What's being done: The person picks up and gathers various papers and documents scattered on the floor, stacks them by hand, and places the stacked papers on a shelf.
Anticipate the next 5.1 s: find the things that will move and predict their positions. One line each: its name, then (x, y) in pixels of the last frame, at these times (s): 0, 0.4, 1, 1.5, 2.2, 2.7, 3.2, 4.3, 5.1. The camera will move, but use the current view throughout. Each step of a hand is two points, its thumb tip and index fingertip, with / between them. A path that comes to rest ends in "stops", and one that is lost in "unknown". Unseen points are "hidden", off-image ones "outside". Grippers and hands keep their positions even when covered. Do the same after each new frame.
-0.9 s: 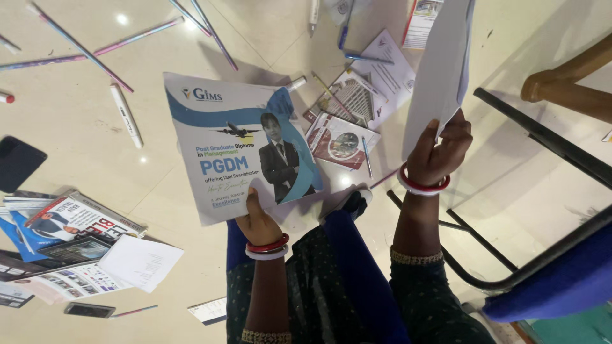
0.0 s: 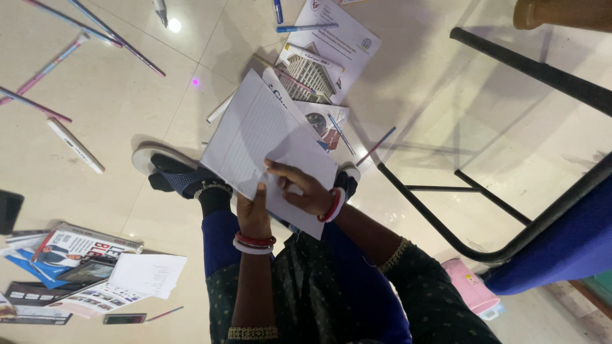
blue and white PGDM brochure: (282, 100) (256, 95) (233, 90) (242, 93) hidden hidden hidden hidden hidden
white lined paper sheets: (268, 151) (249, 154) (236, 155) (234, 158) outside outside hidden hidden hidden
white brochure with building photo: (323, 57) (323, 59) (314, 57) (366, 73) (414, 283) outside outside hidden hidden
left hand: (262, 184)/(258, 171) (239, 185)/(227, 177) (226, 185)/(212, 180) (224, 185)/(213, 173) outside unknown
right hand: (290, 191)/(277, 164) (338, 90)/(349, 90) (332, 91)/(345, 84) (378, 109)/(382, 90) (506, 332)/(501, 279) unknown

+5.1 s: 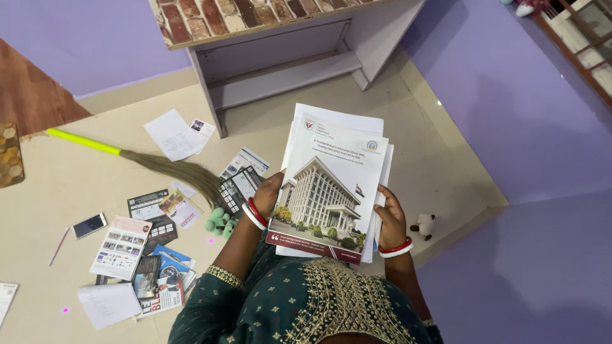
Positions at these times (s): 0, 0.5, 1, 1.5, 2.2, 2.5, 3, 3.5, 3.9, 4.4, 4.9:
white lined paper sheets: (339, 118) (387, 41) outside outside outside outside outside outside stops
white brochure with building photo: (328, 186) (365, 103) (390, 53) (435, 14) outside outside outside outside outside stops
left hand: (283, 172)/(296, 177) (335, 88)/(339, 86) (367, 45)/(370, 41) (418, 8)/outside outside outside outside outside outside outside outside
right hand: (376, 207)/(377, 186) (409, 119)/(417, 102) (425, 71)/(433, 64) (459, 32)/(466, 19) outside outside outside outside outside outside outside

